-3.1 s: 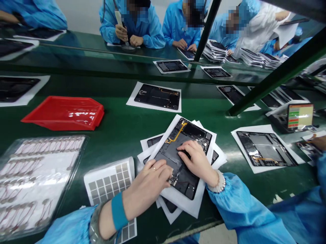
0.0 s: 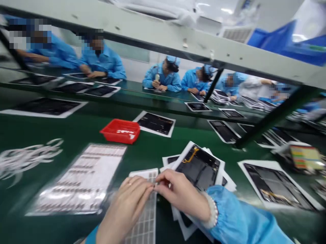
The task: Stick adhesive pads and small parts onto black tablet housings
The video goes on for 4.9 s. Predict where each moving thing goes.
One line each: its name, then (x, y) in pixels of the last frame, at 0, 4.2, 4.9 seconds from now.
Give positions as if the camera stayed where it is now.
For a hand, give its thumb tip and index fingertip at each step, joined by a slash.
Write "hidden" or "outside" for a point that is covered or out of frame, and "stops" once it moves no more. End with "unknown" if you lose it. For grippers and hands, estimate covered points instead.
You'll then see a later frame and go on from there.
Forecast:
black tablet housing with orange cable on white sheet: (196, 173) (197, 181) (193, 179)
left hand: (151, 190)/(153, 195) (177, 190)/(170, 171) (152, 171)/(151, 174)
right hand: (156, 188)/(155, 189) (205, 207)/(199, 209) (163, 173)/(163, 176)

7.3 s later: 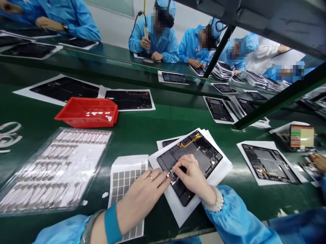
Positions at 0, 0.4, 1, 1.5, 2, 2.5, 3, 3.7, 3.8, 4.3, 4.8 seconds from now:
small round part with wires: hidden hidden hidden hidden hidden hidden hidden hidden (57, 152) (37, 227) (48, 232)
left hand: (159, 184)/(169, 180) (160, 183)/(170, 179) (161, 185)/(171, 179) (165, 187)/(171, 181) (172, 182)/(172, 181) (172, 183)/(172, 176) (166, 192)/(164, 182) (66, 154)/(66, 160) (60, 154)/(63, 159) (30, 235)/(56, 234) (45, 233)/(58, 236)
right hand: (174, 167)/(175, 173) (174, 166)/(175, 173) (175, 166)/(175, 173) (175, 167)/(175, 172) (183, 158)/(181, 155) (182, 158)/(180, 157) (182, 161)/(180, 159) (174, 162)/(175, 158) (161, 166)/(164, 164) (12, 239)/(49, 228) outside/(50, 240)

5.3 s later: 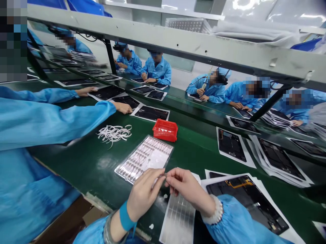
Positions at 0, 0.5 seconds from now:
left hand: (160, 177)/(165, 172) (162, 178)/(163, 182)

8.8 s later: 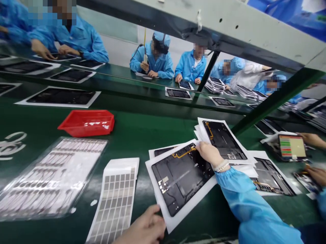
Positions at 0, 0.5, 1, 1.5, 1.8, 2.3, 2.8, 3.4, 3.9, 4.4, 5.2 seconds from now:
black tablet housing with orange cable on white sheet: (184, 176) (180, 171) (169, 176) stops
small round part with wires: hidden hidden hidden (82, 147) (71, 149) (46, 172) (61, 172) (67, 172) (133, 207) (196, 178) (195, 173)
left hand: (168, 223)/(167, 213) (157, 183)/(158, 176) (61, 170)/(70, 171) (92, 148)/(91, 145) (72, 150)/(76, 154) (44, 176)/(57, 175) (41, 181)/(57, 165) (39, 178)/(56, 168) (130, 206)/(133, 215) unknown
right hand: (195, 148)/(197, 147) (194, 147)/(196, 147) (179, 143)/(179, 140) (101, 178)/(102, 181) (85, 165)/(86, 172) (30, 176)/(52, 173) (65, 171)/(67, 174) (76, 175)/(76, 179) (132, 208)/(132, 211) (197, 178)/(197, 184) (196, 174)/(198, 176)

